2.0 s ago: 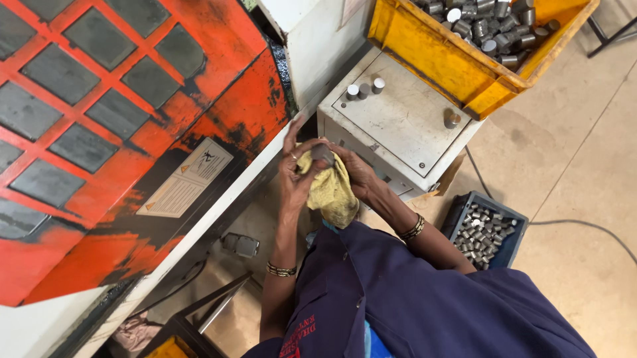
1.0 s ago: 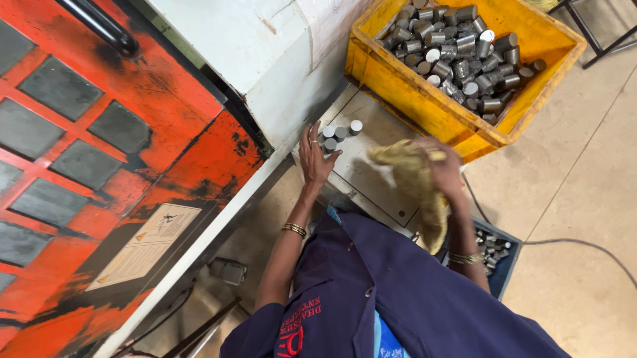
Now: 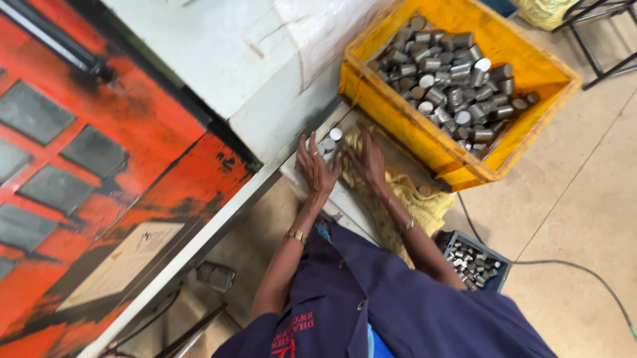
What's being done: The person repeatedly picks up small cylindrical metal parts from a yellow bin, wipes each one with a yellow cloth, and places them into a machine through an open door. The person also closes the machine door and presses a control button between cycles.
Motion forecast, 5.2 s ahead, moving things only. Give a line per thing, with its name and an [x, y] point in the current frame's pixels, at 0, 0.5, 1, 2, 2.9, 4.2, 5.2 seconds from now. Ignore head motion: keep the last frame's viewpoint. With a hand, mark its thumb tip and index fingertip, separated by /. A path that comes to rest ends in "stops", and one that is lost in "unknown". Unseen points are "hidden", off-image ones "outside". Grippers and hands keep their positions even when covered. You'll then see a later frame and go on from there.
yellow cloth: [403, 204] [403, 204] [409, 202] [403, 204] [365, 180] [250, 247] [198, 261]
small dark steel cylinder: hidden hidden hidden [380, 92] [365, 157] [223, 252] [173, 303]
left hand: [337, 152]/[314, 134] [414, 73]/[419, 63] [422, 80]/[420, 71] [386, 96]/[376, 83] [365, 154]/[352, 128] [237, 249]/[222, 224] [200, 290]/[157, 278]
right hand: [344, 148]/[360, 122] [350, 171]/[359, 152] [350, 170]/[359, 152] [350, 167]/[358, 150] [376, 157]/[372, 144] [245, 237]/[231, 224] [212, 273]/[209, 267]

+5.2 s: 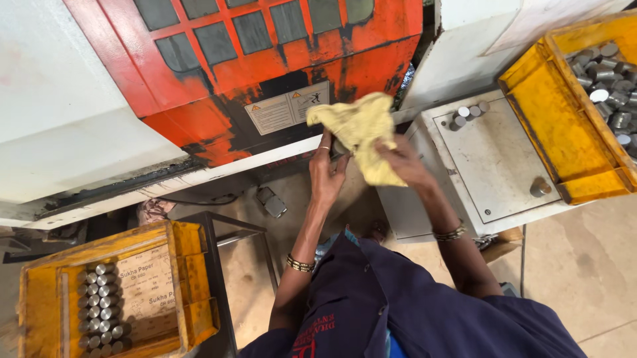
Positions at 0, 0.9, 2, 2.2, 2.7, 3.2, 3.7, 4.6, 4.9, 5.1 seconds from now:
yellow cloth: [363, 131] [368, 138] [397, 185] [407, 180] [620, 156] [519, 187] [517, 177] [506, 184] [482, 157] [482, 157]
orange sliding machine door with windows: [254, 55] [254, 55] [254, 55] [254, 55] [254, 55] [254, 55] [247, 39] [167, 37] [82, 88] [48, 101]
small dark steel cylinder: [338, 147] [350, 148] [382, 158] [392, 140] [451, 125] [435, 139] stops
left hand: [347, 157]/[332, 125] [356, 156]/[344, 119] [401, 165]/[400, 149] [395, 131]/[403, 122] [468, 130]/[460, 116] [462, 85]/[458, 80] outside outside outside outside
right hand: [372, 144]/[363, 143] [360, 160]/[355, 147] [409, 130]/[374, 135] [424, 142]/[399, 146] [618, 162]/[622, 164] [489, 177]/[508, 163] [492, 162]/[501, 157] [497, 164]/[517, 156] [445, 126]/[453, 119] [353, 112]/[351, 104]

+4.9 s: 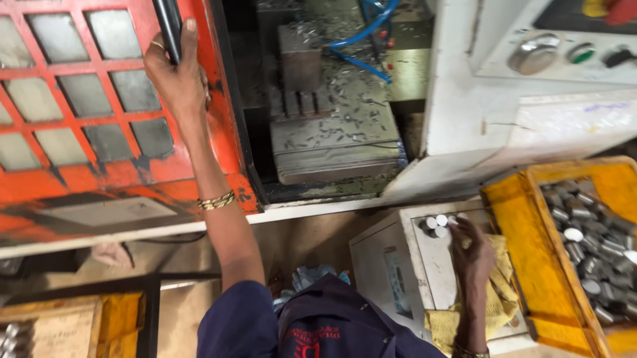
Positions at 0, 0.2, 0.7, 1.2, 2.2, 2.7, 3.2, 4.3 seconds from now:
orange sliding machine door with windows: [105, 119] [61, 127] outside outside [0, 89] stops
small dark steel cylinder: [440, 233] [440, 233] [440, 233] [440, 233] [440, 233] [440, 233] [448, 225] [222, 85]
shiny machined steel cylinder: hidden hidden hidden hidden [345, 173] [453, 272] stops
left hand: [188, 24]/[187, 59] [143, 24]/[136, 49] [132, 25]/[121, 35] [129, 35]/[119, 52] unknown
right hand: [450, 228]/[458, 221] [363, 204]/[363, 194] [234, 40]/[229, 49] outside [337, 180]/[348, 169] [444, 264]/[465, 258] [435, 225]/[446, 222] [218, 91]/[220, 79]

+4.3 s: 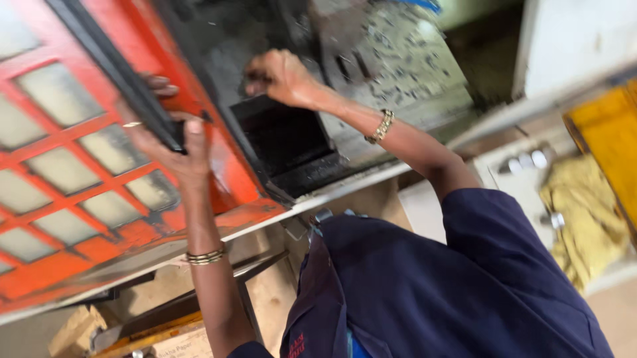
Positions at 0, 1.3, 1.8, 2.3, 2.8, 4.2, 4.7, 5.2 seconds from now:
orange sliding machine door with windows: [105, 159] [105, 159] [105, 159] [105, 159] [105, 159] [200, 90] [273, 37] [303, 55]
small dark steel cylinder: [255, 80] outside outside outside outside hidden hidden hidden
left hand: [193, 115]/[138, 77] [171, 125]/[145, 104] [170, 124]/[145, 104] [176, 125]/[144, 103] [179, 115]/[153, 95] outside/[259, 12] outside outside
right hand: [252, 87]/[250, 73] outside outside outside outside outside [491, 112]/[507, 104] [601, 182]/[611, 180]

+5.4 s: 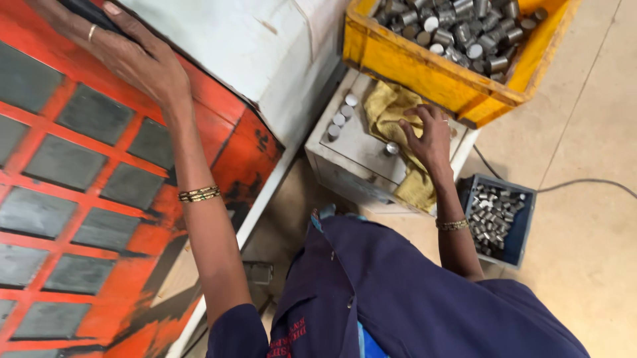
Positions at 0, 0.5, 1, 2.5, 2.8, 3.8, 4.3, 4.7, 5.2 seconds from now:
yellow cloth: [403, 137] [399, 140] [379, 125] [365, 174] [408, 153] [409, 136] [393, 130] stops
orange sliding machine door with windows: [95, 189] [136, 190] stops
shiny machined steel cylinder: [391, 150] [391, 150] hidden hidden hidden [372, 128] [353, 120] [347, 141] [286, 282]
brownish steel cylinder: hidden hidden [440, 115] [440, 115] [440, 115] [440, 115] [427, 119] [415, 123] [289, 272]
left hand: [113, 10]/[48, 4] [278, 160]/[255, 151] [295, 200]/[296, 179] [356, 173]/[332, 164] [395, 138]/[381, 126] [380, 132]/[370, 123] [363, 120]/[349, 111] [344, 139]/[341, 128] [277, 279]/[257, 264]
right hand: [401, 124]/[408, 114] [402, 129]/[406, 115] [391, 145]/[389, 126] [394, 149]/[386, 151] [418, 144]/[405, 123] [380, 121]/[380, 108] [415, 112]/[418, 100] [405, 126]/[400, 117] [288, 280]/[276, 276]

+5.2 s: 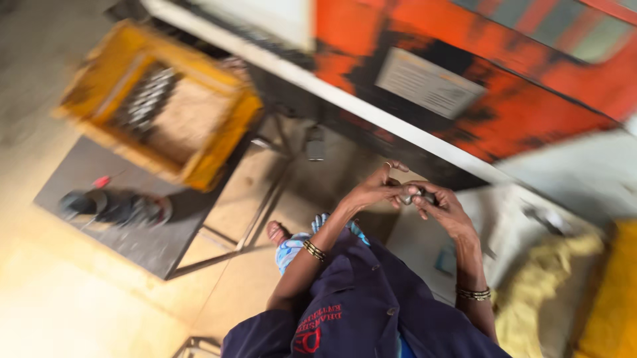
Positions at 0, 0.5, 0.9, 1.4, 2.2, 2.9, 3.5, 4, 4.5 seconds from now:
yellow cloth: [538, 288] [538, 288] [538, 288] [538, 288] [538, 288] [538, 288] [476, 239] [529, 201] [543, 257]
shiny machined steel cylinder: [407, 196] [204, 103] [164, 124] [159, 134] hidden hidden hidden hidden hidden
brownish steel cylinder: [427, 197] [208, 96] [184, 110] [163, 123] hidden hidden hidden hidden hidden
left hand: [411, 187]/[405, 168] [214, 136]/[209, 132] [182, 154]/[180, 151] [172, 150]/[172, 148] [221, 148]/[212, 136] [383, 159]/[384, 135] [479, 192]/[475, 174] [498, 206]/[500, 211] [493, 212]/[483, 221]
right hand: [412, 198]/[405, 186] [206, 113]/[204, 96] [166, 129]/[159, 120] [165, 131]/[159, 124] [200, 100]/[201, 92] [500, 205]/[517, 202] [463, 210]/[462, 205] [528, 214]/[536, 207] [632, 292]/[607, 288]

